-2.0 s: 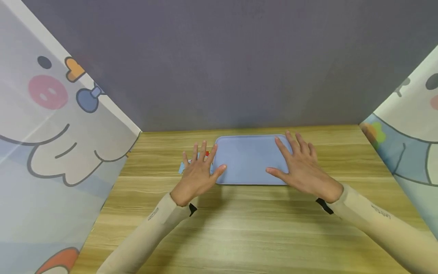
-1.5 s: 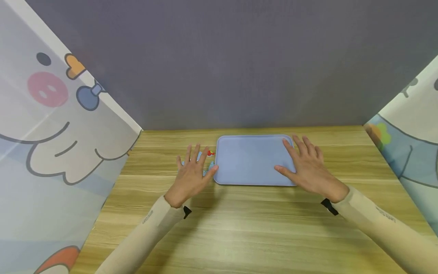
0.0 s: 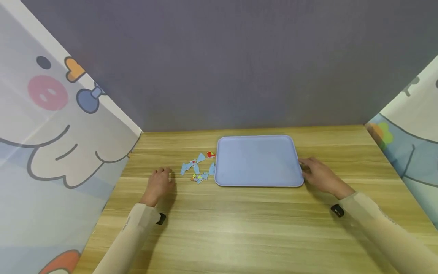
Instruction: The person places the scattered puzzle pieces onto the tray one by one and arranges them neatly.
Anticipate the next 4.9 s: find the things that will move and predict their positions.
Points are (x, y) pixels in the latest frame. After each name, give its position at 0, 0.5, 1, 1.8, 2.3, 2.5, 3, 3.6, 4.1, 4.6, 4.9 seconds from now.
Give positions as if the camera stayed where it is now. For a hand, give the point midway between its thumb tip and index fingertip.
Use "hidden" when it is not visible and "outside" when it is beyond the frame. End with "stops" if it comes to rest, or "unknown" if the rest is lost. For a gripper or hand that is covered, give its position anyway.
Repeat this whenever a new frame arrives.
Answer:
left hand: (168, 178) (171, 181) (175, 182) (186, 168) (187, 168) (189, 168) (193, 169) (192, 171) (191, 169) (192, 165) (194, 163)

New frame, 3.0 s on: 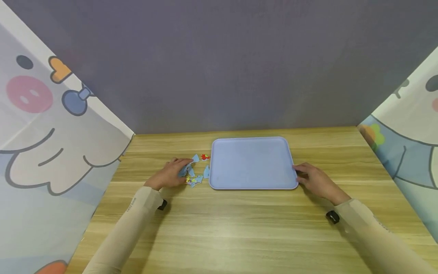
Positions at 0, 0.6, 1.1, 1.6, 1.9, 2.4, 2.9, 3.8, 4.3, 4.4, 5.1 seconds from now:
blue puzzle piece with red tip: (185, 168) (185, 169) (185, 168) (186, 167) (189, 164) (198, 160) (207, 158) (220, 154) stops
left hand: (186, 172) (186, 174) (185, 172) (185, 168) (188, 166) (197, 161) (206, 159) (221, 156) stops

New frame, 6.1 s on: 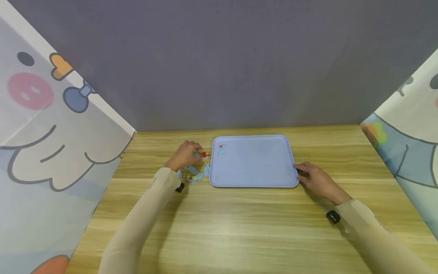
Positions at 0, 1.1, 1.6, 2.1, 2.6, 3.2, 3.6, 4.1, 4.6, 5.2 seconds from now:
left hand: (200, 156) (194, 159) (194, 160) (197, 160) (196, 162) (194, 160) (194, 162) (193, 162) (193, 159) (198, 156)

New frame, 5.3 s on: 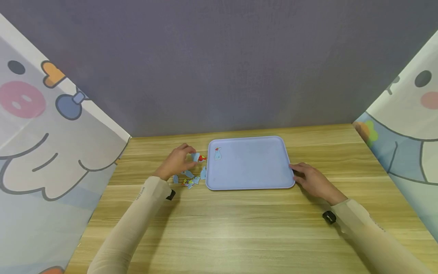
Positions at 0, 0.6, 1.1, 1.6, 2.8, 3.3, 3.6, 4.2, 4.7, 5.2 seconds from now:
blue triangular puzzle piece: (196, 157) (204, 155) (213, 154) (223, 153) (227, 153) stops
left hand: (194, 160) (203, 158) (212, 156) (222, 155) (228, 156) (229, 156) (229, 155) (217, 153) (199, 153) (182, 159)

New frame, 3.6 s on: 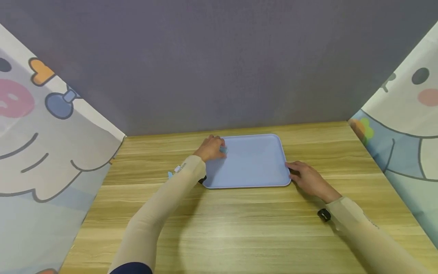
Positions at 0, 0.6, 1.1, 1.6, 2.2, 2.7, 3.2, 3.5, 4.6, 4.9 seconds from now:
long blue puzzle piece with white end: (179, 168) (179, 168) (179, 168) (179, 168) (180, 173) (181, 173) (181, 166) (181, 165) (178, 161) (183, 159)
left hand: (224, 152) (213, 150) (194, 150) (177, 157) (175, 170) (177, 173) (176, 172) (180, 167) (180, 164) (184, 161)

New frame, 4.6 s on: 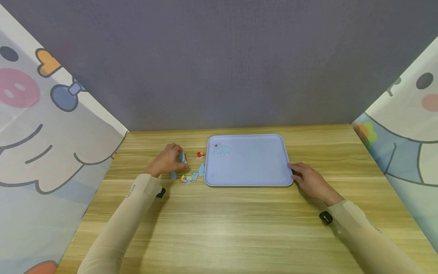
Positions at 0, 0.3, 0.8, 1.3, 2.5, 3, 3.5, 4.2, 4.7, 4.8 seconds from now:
long blue puzzle piece with white end: (183, 158) (187, 156) (195, 152) (209, 150) (234, 148) (240, 148) (240, 148) (238, 151) stops
left hand: (183, 161) (187, 158) (196, 154) (212, 152) (239, 151) (243, 150) (243, 151) (237, 146) (228, 148) (225, 148)

